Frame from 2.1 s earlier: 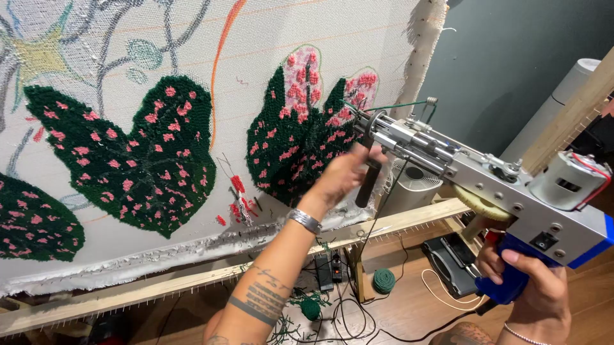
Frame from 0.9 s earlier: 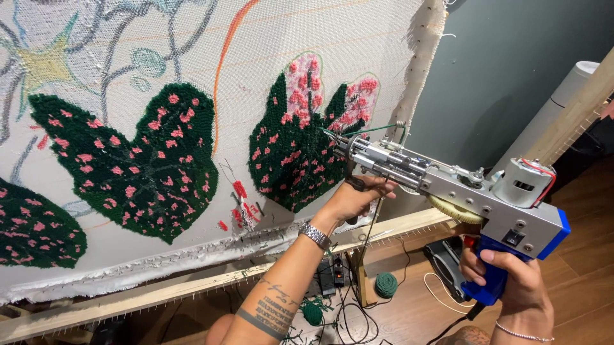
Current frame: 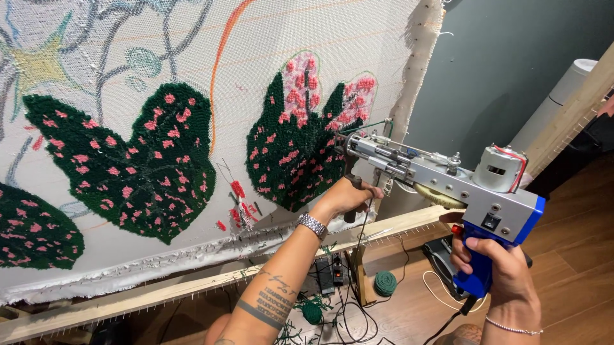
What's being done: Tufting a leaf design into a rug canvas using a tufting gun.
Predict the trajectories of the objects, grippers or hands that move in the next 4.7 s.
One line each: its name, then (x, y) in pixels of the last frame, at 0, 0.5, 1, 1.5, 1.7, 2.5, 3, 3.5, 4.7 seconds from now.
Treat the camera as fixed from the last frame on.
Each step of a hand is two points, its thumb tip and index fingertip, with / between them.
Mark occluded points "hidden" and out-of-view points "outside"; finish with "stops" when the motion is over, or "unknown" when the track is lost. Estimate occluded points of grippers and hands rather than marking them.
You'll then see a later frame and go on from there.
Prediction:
silver and blue tufting gun: (453, 187) (449, 185) (436, 186) (425, 186) (427, 184) (470, 194) (466, 189) (462, 187) (444, 180)
left hand: (377, 192)/(380, 197) (377, 191)/(381, 193) (378, 178)/(375, 184) (374, 176)/(372, 174) (373, 174)/(372, 169) (397, 184)/(406, 180) (391, 185)/(401, 181) (383, 187)/(396, 184) (382, 181)/(383, 189)
right hand: (472, 243)/(464, 223) (468, 238)/(460, 221) (443, 232)/(436, 214) (429, 229)/(425, 219) (430, 227)/(425, 217) (492, 248)/(485, 230) (488, 243)/(482, 228) (482, 241)/(475, 227) (461, 231)/(448, 217)

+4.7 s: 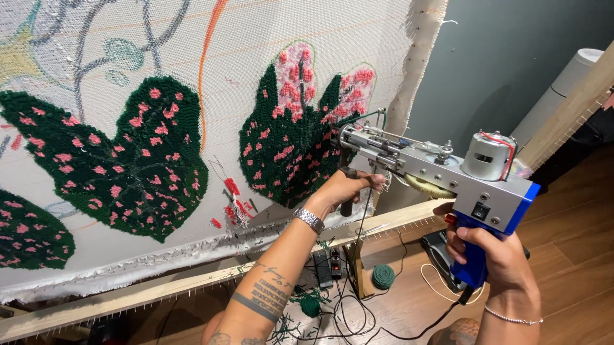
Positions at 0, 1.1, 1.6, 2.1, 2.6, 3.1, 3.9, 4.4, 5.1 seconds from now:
silver and blue tufting gun: (444, 176) (430, 174) (461, 182) (468, 184) (461, 187) (461, 187) (452, 181) (438, 178) (426, 180)
left hand: (381, 178)/(382, 185) (372, 167)/(373, 163) (383, 175)/(393, 173) (384, 190)/(388, 191) (385, 190)/(392, 184) (385, 189)/(392, 182) (386, 180)/(386, 184) (380, 170)/(382, 173) (372, 170)/(373, 171)
right hand: (462, 231)/(449, 216) (439, 228)/(427, 212) (480, 243)/(473, 220) (491, 248)/(483, 223) (480, 245)/(474, 227) (481, 247)/(467, 233) (474, 238)/(462, 221) (450, 232)/(439, 209) (432, 231)/(424, 217)

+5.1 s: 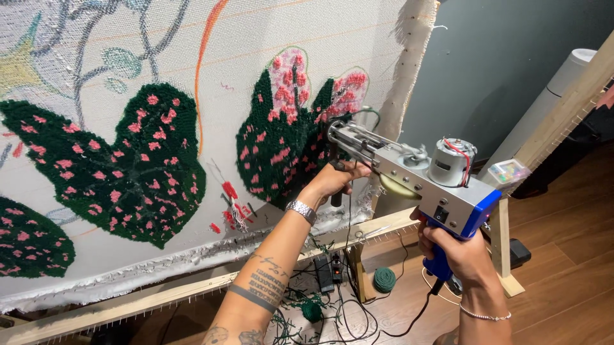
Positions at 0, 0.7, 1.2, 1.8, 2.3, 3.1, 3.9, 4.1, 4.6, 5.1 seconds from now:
silver and blue tufting gun: (420, 180) (459, 187) (482, 184) (479, 189) (453, 185) (443, 177) (433, 170) (433, 170) (437, 167) (440, 167)
left hand: (367, 171)/(368, 172) (383, 179)/(393, 179) (389, 182)/(393, 185) (388, 189)/(400, 183) (375, 194)/(382, 194) (377, 190)/(374, 193) (375, 168)/(372, 163) (375, 168)/(373, 162) (377, 171)/(375, 165) (374, 174)/(376, 165)
right hand: (427, 231)/(419, 217) (481, 247)/(471, 229) (504, 244)/(498, 223) (496, 244)/(488, 225) (472, 237)/(465, 220) (461, 230)/(446, 214) (444, 212)/(437, 202) (443, 211)/(436, 200) (450, 211)/(440, 200) (458, 212)/(447, 198)

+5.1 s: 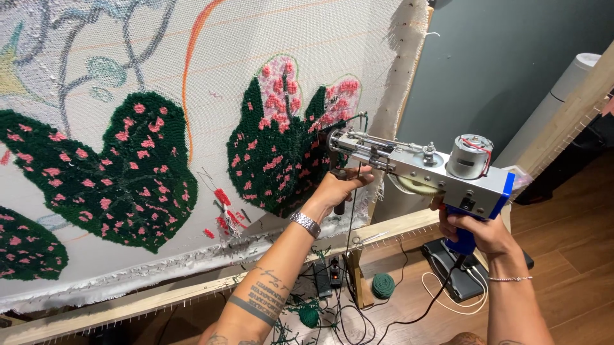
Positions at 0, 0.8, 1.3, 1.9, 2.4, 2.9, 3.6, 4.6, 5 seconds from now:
silver and blue tufting gun: (434, 174) (450, 183) (455, 201) (293, 220) (284, 237) (288, 245) (294, 242) (423, 191) (452, 194)
left hand: (367, 182)/(370, 172) (377, 186)/(381, 180) (357, 203)/(371, 194) (243, 248)/(251, 241) (235, 259)/(240, 250) (236, 272)/(237, 262) (241, 264)/(244, 254) (337, 200)/(343, 195) (361, 201)/(372, 193)
right hand: (451, 221)/(440, 206) (470, 232)/(462, 215) (489, 251)/(467, 227) (323, 150)/(326, 158) (318, 153)/(322, 161) (307, 162)/(323, 168) (340, 205)/(330, 186) (451, 238)/(438, 230) (477, 245)/(459, 235)

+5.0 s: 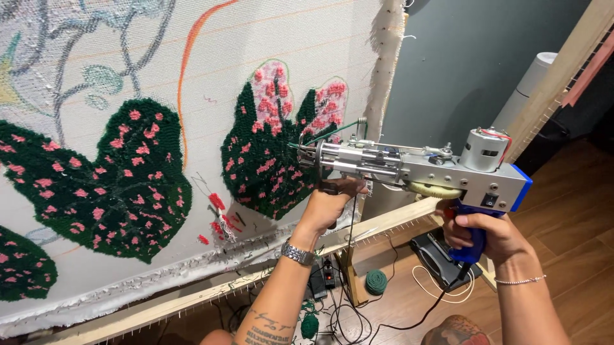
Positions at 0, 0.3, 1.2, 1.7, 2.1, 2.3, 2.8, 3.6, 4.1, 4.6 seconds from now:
silver and blue tufting gun: (436, 177) (451, 173) (453, 171) (453, 172) (452, 170) (451, 170) (443, 172) (433, 169) (424, 169) (407, 176)
left hand: (355, 191)/(364, 183) (361, 189)/(374, 178) (374, 181)/(381, 179) (375, 180)/(380, 177) (375, 179)/(380, 178) (374, 181)/(381, 179) (369, 184)/(374, 186) (364, 182)/(364, 191) (363, 175)/(364, 182) (352, 168)/(354, 170)
right hand: (461, 221)/(445, 214) (476, 220)/(460, 214) (475, 218)/(453, 210) (478, 217)/(470, 210) (478, 219)/(456, 209) (477, 218)/(457, 209) (466, 218)/(462, 210) (451, 217)/(436, 208) (437, 216)/(425, 201) (415, 218)/(412, 208)

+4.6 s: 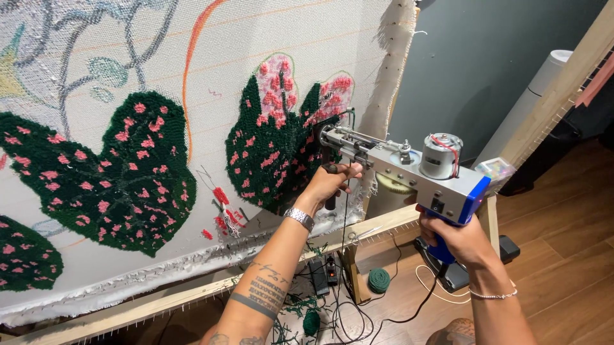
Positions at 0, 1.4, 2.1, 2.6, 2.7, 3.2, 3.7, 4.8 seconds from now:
silver and blue tufting gun: (415, 178) (451, 182) (439, 177) (434, 173) (433, 173) (418, 170) (415, 175) (425, 172)
left hand: (358, 168)/(360, 170) (371, 176)/(383, 173) (368, 187)/(372, 188) (365, 183)/(370, 184) (365, 183)/(371, 182) (359, 171)/(365, 169) stops
right hand: (423, 222)/(420, 211) (467, 231)/(453, 213) (460, 229)/(443, 210) (453, 224)/(438, 205) (451, 223)/(435, 203) (430, 216)/(420, 200) (422, 217)/(418, 206) (435, 217)/(426, 204)

